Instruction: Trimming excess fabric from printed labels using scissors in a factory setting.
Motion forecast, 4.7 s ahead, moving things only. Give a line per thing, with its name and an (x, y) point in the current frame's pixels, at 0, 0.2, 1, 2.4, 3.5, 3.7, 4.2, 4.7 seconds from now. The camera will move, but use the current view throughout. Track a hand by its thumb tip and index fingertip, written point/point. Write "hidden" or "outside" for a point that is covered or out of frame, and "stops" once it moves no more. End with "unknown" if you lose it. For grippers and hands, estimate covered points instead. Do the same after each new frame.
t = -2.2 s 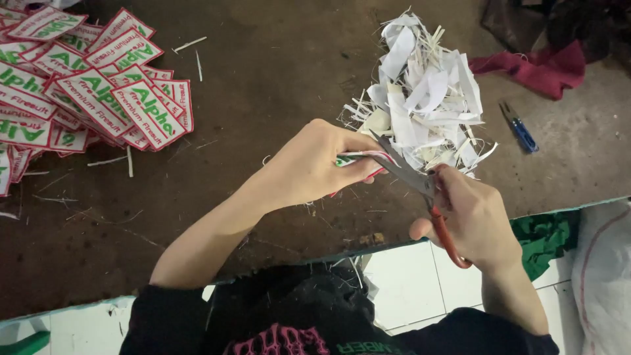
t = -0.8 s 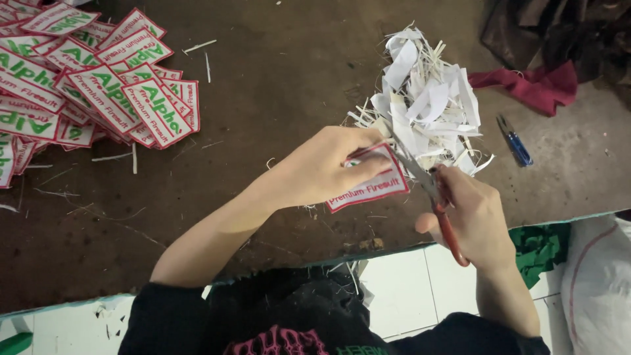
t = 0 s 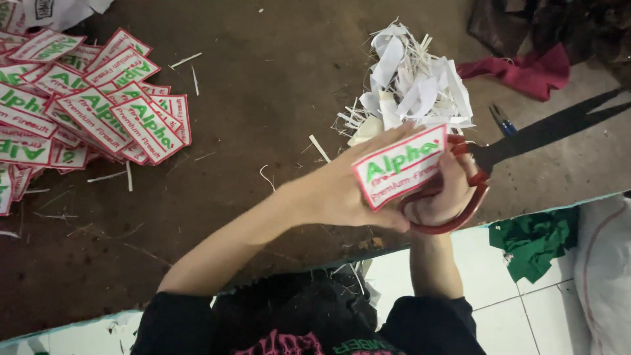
red-handled scissors: (485, 158) (437, 165) (426, 184) (414, 176) (413, 178) (414, 179) (415, 183) (414, 174)
red-bordered Alpha patch: (401, 166) (383, 137) (354, 123) (344, 119) (361, 143) (359, 144) (355, 137) (365, 144)
left hand: (404, 227)/(422, 135) (386, 149)/(394, 161) (380, 157)/(374, 145) (381, 150)/(379, 129) (382, 153)/(384, 137) (380, 150)/(382, 131) (378, 148)/(378, 124) (384, 151)/(387, 139)
right hand: (448, 153)/(437, 156) (400, 156)/(390, 188) (400, 220)/(440, 187) (387, 206)/(425, 191) (393, 220)/(416, 185) (393, 221)/(421, 190) (396, 224)/(421, 191) (381, 197)/(421, 186)

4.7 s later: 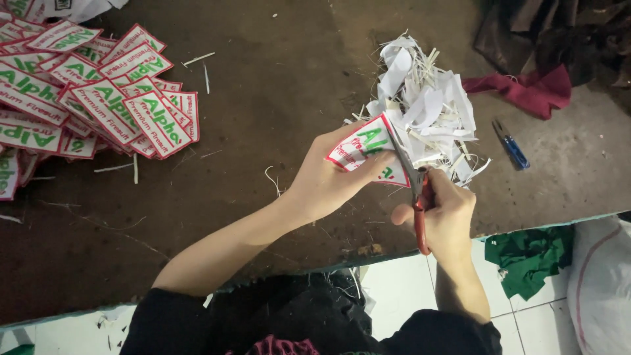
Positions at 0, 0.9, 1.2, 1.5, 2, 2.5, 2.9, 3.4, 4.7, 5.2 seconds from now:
red-handled scissors: (415, 182) (413, 185) (411, 184) (412, 186) (410, 179) (424, 171) (413, 205) (419, 205) (412, 105) (456, 98)
red-bordered Alpha patch: (370, 150) (374, 162) (372, 166) (380, 172) (378, 168) (384, 169) (283, 126) (125, 98) stops
left hand: (389, 158)/(392, 146) (384, 151)/(383, 154) (377, 146)/(383, 141) (385, 154)/(390, 153) (384, 150)/(387, 150) (380, 142)/(384, 151) (261, 100)/(272, 102) (265, 107)/(248, 89) (238, 107)/(232, 94) (231, 105)/(228, 95)
right hand: (381, 203)/(421, 195) (387, 225)/(418, 195) (384, 222)/(419, 194) (385, 221)/(412, 183) (381, 212)/(416, 190) (403, 184)/(412, 193) (444, 219)/(379, 231) (439, 216)/(392, 224) (418, 98)/(393, 129) (474, 88)/(436, 110)

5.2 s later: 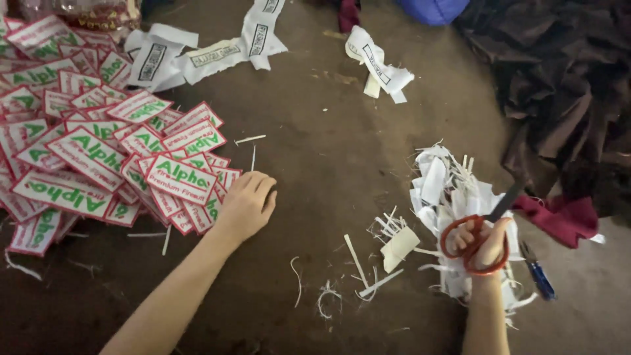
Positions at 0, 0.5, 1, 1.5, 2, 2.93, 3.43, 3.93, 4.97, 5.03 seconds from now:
red-handled scissors: (490, 221) (506, 221) (506, 219) (503, 219) (504, 221) (497, 222) (458, 280) (479, 263) outside outside
white AHMAD ABDULLAH fabric label: (214, 57) (214, 57) (217, 50) (320, 93) (326, 96) (335, 92) (340, 125) (348, 176) (362, 298) (363, 302)
white HALIM fabric label: hidden hidden hidden hidden hidden (314, 108) (333, 143) (360, 195) (343, 234) (343, 234)
long white strip of name labels: (261, 30) (261, 30) (261, 30) (325, 39) (339, 54) (339, 54) hidden hidden hidden hidden
crumpled white and cream name label: (377, 65) (377, 65) (377, 65) (377, 65) (394, 71) (396, 70) hidden hidden hidden hidden
pile of white fabric scraps: (458, 212) (458, 212) (458, 212) (458, 212) (458, 212) (458, 212) (458, 212) (483, 215) (486, 248) (486, 248)
cream fabric scrap: (398, 248) (398, 248) (398, 248) (398, 248) (398, 248) (398, 248) (398, 248) (443, 229) (455, 241) (455, 241)
left hand: (274, 192)/(274, 182) (281, 191)/(281, 183) (261, 57)/(248, 32) (357, 89)/(342, 55) (383, 82)/(375, 70) (350, 103)/(341, 85) unknown
right hand: (510, 216)/(468, 226) (526, 221)/(487, 239) (518, 218)/(484, 233) (509, 216)/(478, 228) (506, 217)/(478, 230) (496, 215)/(475, 229) (438, 270)/(454, 281) (465, 265)/(470, 265) outside outside

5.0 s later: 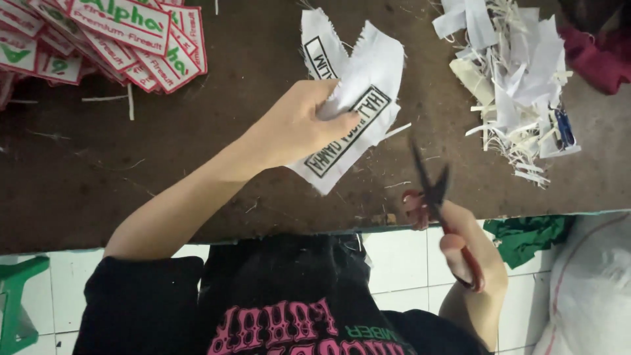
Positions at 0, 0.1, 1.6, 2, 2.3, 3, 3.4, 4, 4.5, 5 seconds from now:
red-handled scissors: (434, 202) (425, 205) (434, 175) (464, 177) (517, 173) (419, 215) (403, 194) (396, 194) (392, 193) (389, 189)
white AHMAD ABDULLAH fabric label: (347, 130) (346, 132) (354, 196) (389, 150) (379, 167) (347, 133) (343, 145) (340, 141) stops
left hand: (360, 117)/(349, 125) (362, 119)/(353, 130) (412, 193)/(395, 173) (356, 158)/(406, 127) (361, 165)/(380, 170) (364, 125)/(374, 113) (356, 137)/(361, 110) (363, 129)/(359, 108) (360, 127)/(357, 102) (358, 127)/(356, 100)
right hand: (454, 242)/(409, 221) (443, 244)/(404, 224) (398, 157)/(415, 152) (429, 183)/(426, 172) (479, 185)/(459, 185) (437, 246)/(403, 228) (404, 229)/(389, 217) (414, 233)/(376, 211) (397, 226)/(373, 196) (397, 225)/(373, 212)

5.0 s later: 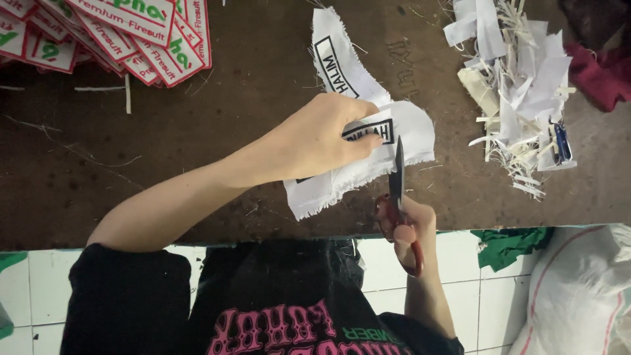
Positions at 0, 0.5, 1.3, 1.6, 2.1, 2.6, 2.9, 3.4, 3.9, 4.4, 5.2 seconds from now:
red-handled scissors: (397, 200) (400, 202) (400, 201) (398, 199) (398, 196) (397, 199) (395, 200) (395, 199) (394, 198) (402, 198) (507, 184)
white AHMAD ABDULLAH fabric label: (350, 148) (349, 157) (346, 159) (346, 162) (342, 173) (342, 174) (341, 177) (339, 180) (341, 182) (343, 180) (434, 146)
left hand: (374, 139)/(371, 109) (375, 153)/(373, 118) (375, 156)/(376, 138) (373, 158)/(379, 131) (377, 155)/(373, 137) (382, 158)/(376, 137) (382, 162)/(378, 139) (383, 166)/(377, 142) (385, 165)/(377, 143) (383, 168)/(375, 145) (341, 169)/(335, 139)
right hand: (406, 240)/(377, 222) (411, 248)/(380, 221) (407, 245)/(384, 226) (403, 242)/(386, 225) (406, 246)/(380, 224) (406, 242)/(383, 222) (401, 243)/(378, 222) (404, 248)/(374, 220) (392, 239)/(379, 227) (402, 202)/(381, 221) (471, 172)/(462, 169)

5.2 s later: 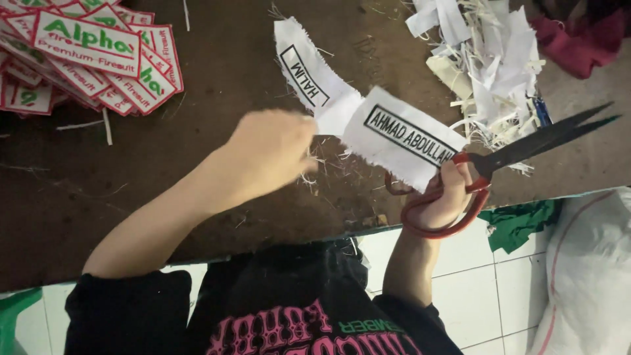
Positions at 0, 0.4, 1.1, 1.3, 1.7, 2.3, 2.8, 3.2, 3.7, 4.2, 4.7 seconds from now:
red-handled scissors: (485, 165) (422, 166) (393, 192) (389, 192) (385, 191) (382, 188) (381, 188) (382, 194) (383, 191) stops
white AHMAD ABDULLAH fabric label: (410, 137) (357, 144) (338, 110) (338, 110) (339, 114) (338, 112) (343, 121) (352, 125) (355, 130) (357, 131) (355, 143)
left hand: (322, 171)/(313, 143) (378, 169)/(379, 181) (358, 150)/(353, 134) (361, 146)/(354, 132) (361, 150)/(356, 116) (359, 149)/(354, 145) (360, 150)/(346, 163) (361, 144)/(328, 162) (362, 147)/(357, 142) (360, 142)/(353, 150) (358, 136)/(342, 145)
right hand: (449, 158)/(441, 156) (390, 173)/(377, 184) (399, 243)/(376, 208) (397, 232)/(380, 215) (396, 232)/(381, 218) (386, 220)/(380, 217) (385, 217)/(380, 211) (390, 222)/(371, 214) (385, 217)/(369, 209) (377, 203)/(370, 203) (363, 184)/(368, 202)

